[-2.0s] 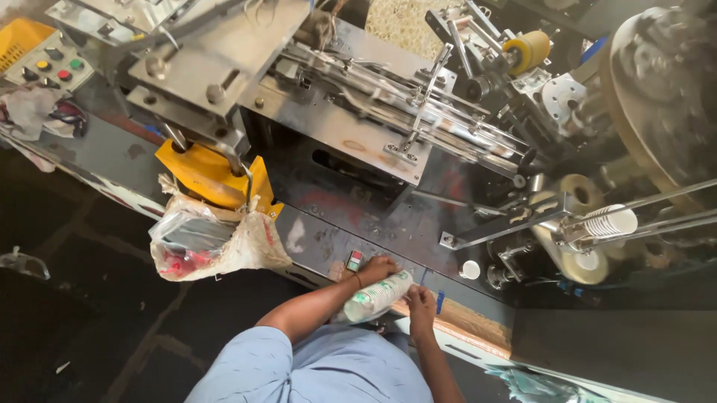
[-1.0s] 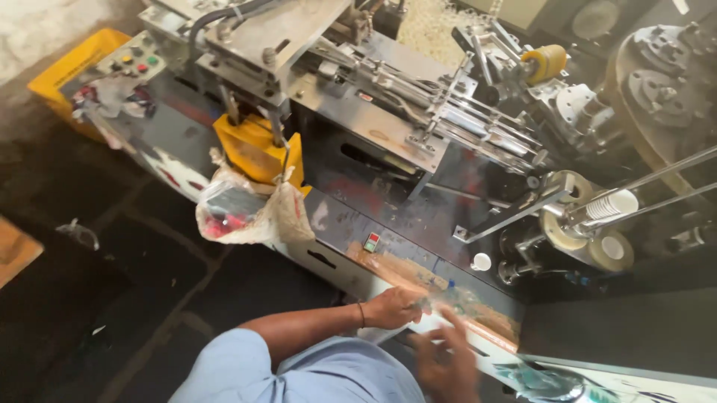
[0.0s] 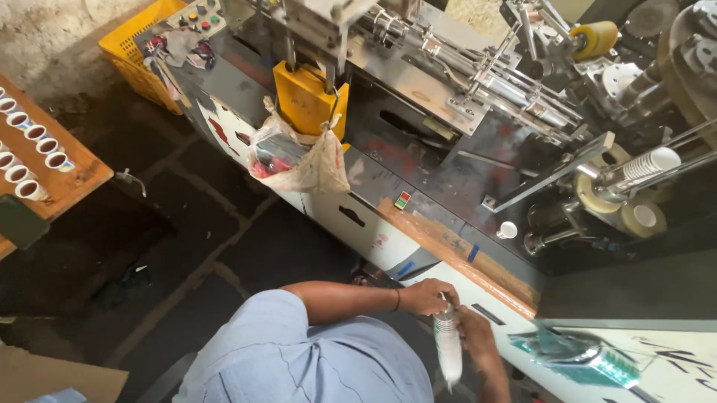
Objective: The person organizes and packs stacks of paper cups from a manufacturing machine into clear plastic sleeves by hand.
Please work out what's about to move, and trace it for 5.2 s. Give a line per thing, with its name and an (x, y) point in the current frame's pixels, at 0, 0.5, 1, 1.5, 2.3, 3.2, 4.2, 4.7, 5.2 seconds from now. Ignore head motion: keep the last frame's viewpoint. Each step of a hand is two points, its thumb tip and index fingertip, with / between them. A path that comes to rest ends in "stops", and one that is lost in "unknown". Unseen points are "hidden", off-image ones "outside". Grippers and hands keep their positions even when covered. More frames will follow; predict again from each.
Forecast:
paper cup stack in clear plastic sleeve: (448, 345) (471, 353) (468, 341) (446, 329) (420, 311) (407, 313) (407, 310) (427, 332) hidden
left hand: (445, 307)/(455, 304) (445, 301)/(451, 302) (443, 300)/(448, 301) (435, 304)/(429, 313) (441, 291)/(442, 300) (441, 287)/(439, 293) (440, 285)/(441, 290) (439, 308)/(448, 295) (380, 234)/(378, 224)
right hand: (466, 311)/(456, 321) (443, 308)/(448, 309) (440, 308)/(446, 307) (438, 311)/(442, 310) (444, 300)/(448, 298) (444, 296)/(447, 291) (442, 296)/(451, 291) (421, 337)/(449, 308) unknown

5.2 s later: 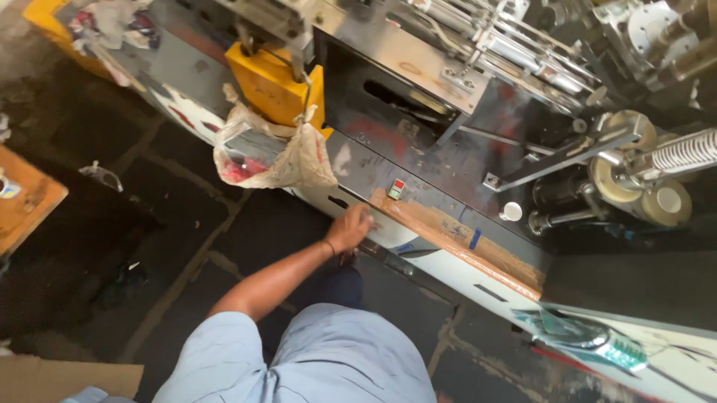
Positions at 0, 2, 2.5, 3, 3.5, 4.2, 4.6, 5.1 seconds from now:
left hand: (371, 220)/(367, 208) (339, 202)/(325, 198) (358, 192)/(345, 187) (367, 185)/(357, 180) (374, 184)/(367, 180) (375, 175)/(368, 173) (372, 183)/(365, 179) (380, 209)/(376, 181)

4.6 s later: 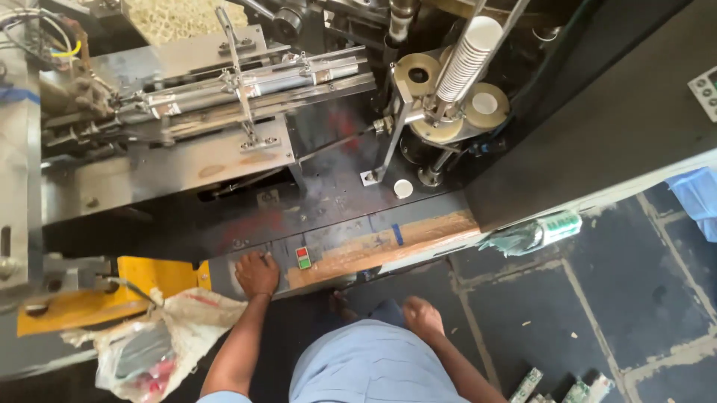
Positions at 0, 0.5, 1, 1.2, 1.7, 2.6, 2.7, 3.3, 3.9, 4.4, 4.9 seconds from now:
left hand: (268, 255)/(261, 256) (295, 264)/(273, 248) (302, 264)/(283, 251) (295, 258)/(290, 263) (286, 237)/(267, 228) (286, 240)/(268, 233) (288, 241)/(269, 234) (284, 241)/(265, 234) (285, 239)/(266, 232) (291, 249)/(274, 236) (301, 258)/(284, 240)
right hand: (405, 306)/(408, 303) (455, 352)/(460, 351) (441, 341)/(444, 338) (450, 335)/(452, 333) (441, 206)/(447, 204) (435, 204)/(443, 206) (436, 206)/(443, 208) (429, 200)/(435, 201) (431, 200)/(440, 201) (429, 207)/(442, 204) (426, 244)/(430, 208)

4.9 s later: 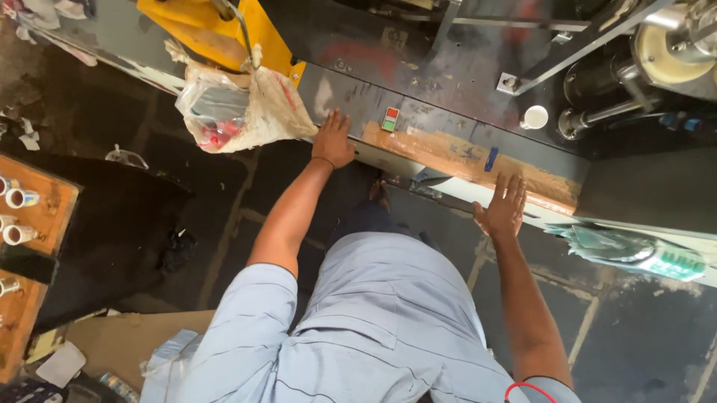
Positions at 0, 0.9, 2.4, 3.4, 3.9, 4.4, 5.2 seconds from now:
left hand: (351, 142)/(345, 113) (354, 124)/(342, 114) (339, 84)/(319, 65) (348, 97)/(327, 76) stops
right hand: (475, 203)/(506, 173) (466, 207)/(500, 163) (405, 83)/(407, 68) (414, 93)/(412, 84) (409, 109)/(411, 90) (419, 106)/(416, 98) (417, 103)/(419, 104)

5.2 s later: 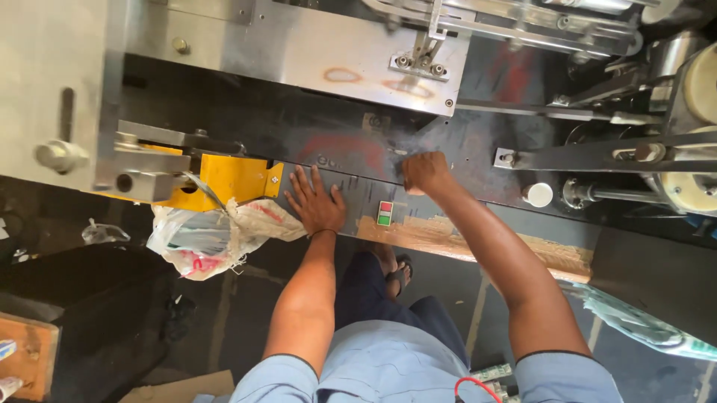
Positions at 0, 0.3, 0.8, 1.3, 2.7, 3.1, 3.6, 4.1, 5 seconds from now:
left hand: (335, 188)/(311, 166) (338, 190)/(315, 169) (337, 192)/(314, 171) (336, 191)/(312, 172) (325, 193)/(300, 174) (327, 193)/(303, 174) (328, 194)/(301, 177) stops
right hand: (413, 180)/(414, 178) (415, 181)/(415, 176) (416, 185)/(412, 178) (415, 195)/(404, 172) (402, 188)/(398, 168) (405, 204)/(399, 174) (385, 209)/(396, 200) (378, 213)/(394, 196) (375, 213)/(384, 197)

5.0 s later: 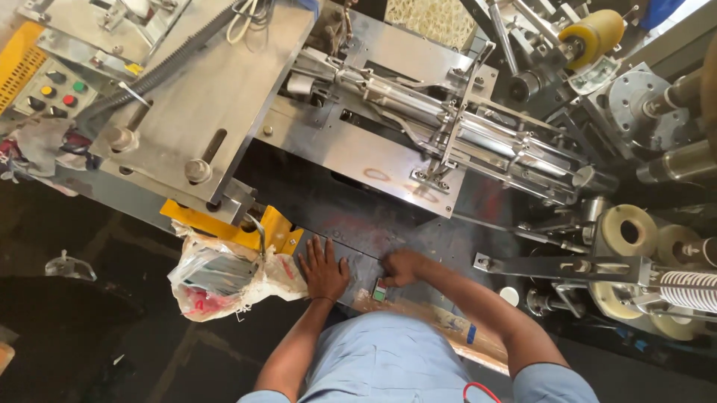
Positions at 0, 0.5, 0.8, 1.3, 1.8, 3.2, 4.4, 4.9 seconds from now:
long stack of white paper cups: (689, 291) (689, 291) (689, 291) hidden hidden hidden (462, 362) (456, 356)
left hand: (344, 259)/(327, 239) (342, 264)/(325, 242) (343, 267)/(325, 246) (343, 269)/(327, 246) (346, 271)/(330, 247) outside (487, 400)/(497, 371) (494, 401)/(507, 377)
right hand: (384, 285)/(394, 275) (376, 285)/(385, 272) (378, 286)/(384, 275) (424, 324)/(429, 322) (421, 329)/(427, 331) unknown

